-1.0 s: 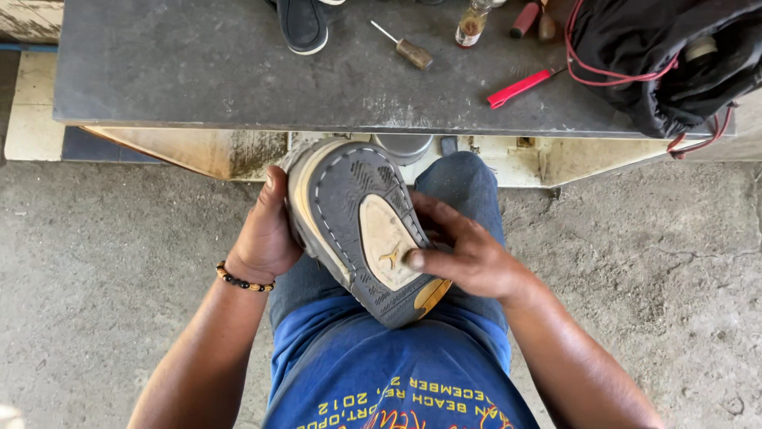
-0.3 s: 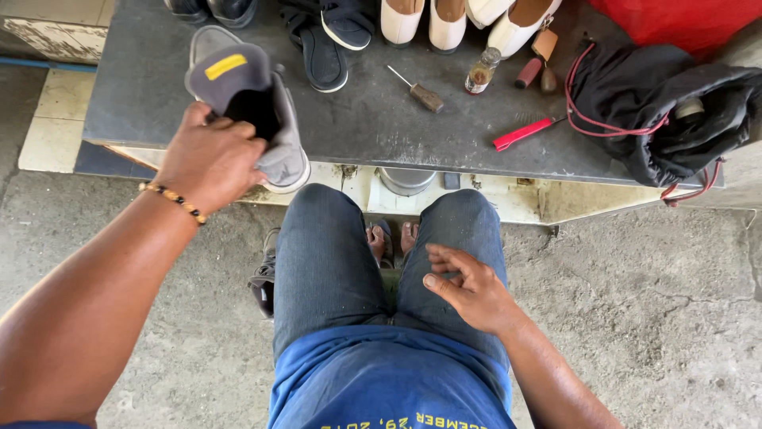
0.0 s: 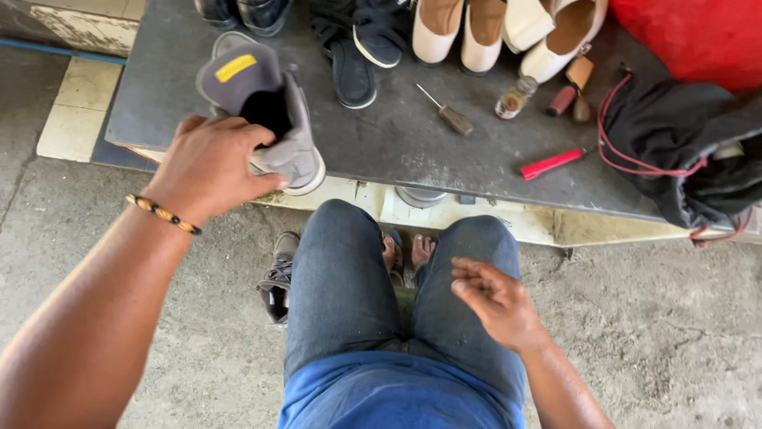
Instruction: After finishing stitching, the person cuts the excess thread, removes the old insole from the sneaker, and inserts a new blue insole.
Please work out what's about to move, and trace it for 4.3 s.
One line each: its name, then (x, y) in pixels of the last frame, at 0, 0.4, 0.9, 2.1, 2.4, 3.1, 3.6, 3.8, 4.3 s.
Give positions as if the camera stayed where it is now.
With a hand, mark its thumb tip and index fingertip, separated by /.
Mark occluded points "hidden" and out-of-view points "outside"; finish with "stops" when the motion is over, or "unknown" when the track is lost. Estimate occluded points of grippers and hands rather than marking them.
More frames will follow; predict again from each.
grey high-top sneaker: (262, 113) (233, 103) (209, 103) (159, 107) stops
left hand: (283, 187)/(272, 152) (252, 170)/(234, 154) (223, 148)/(196, 144) (367, 230)/(357, 208) (373, 244)/(368, 226) (371, 246)/(365, 226) stops
right hand: (457, 291)/(459, 268) (463, 266)/(461, 256) (460, 254)/(460, 248) (456, 255)/(455, 248) (453, 255)/(453, 249) (450, 252)/(450, 247) (451, 251)/(450, 247) (456, 229)/(450, 230) (521, 44)/(550, 18)

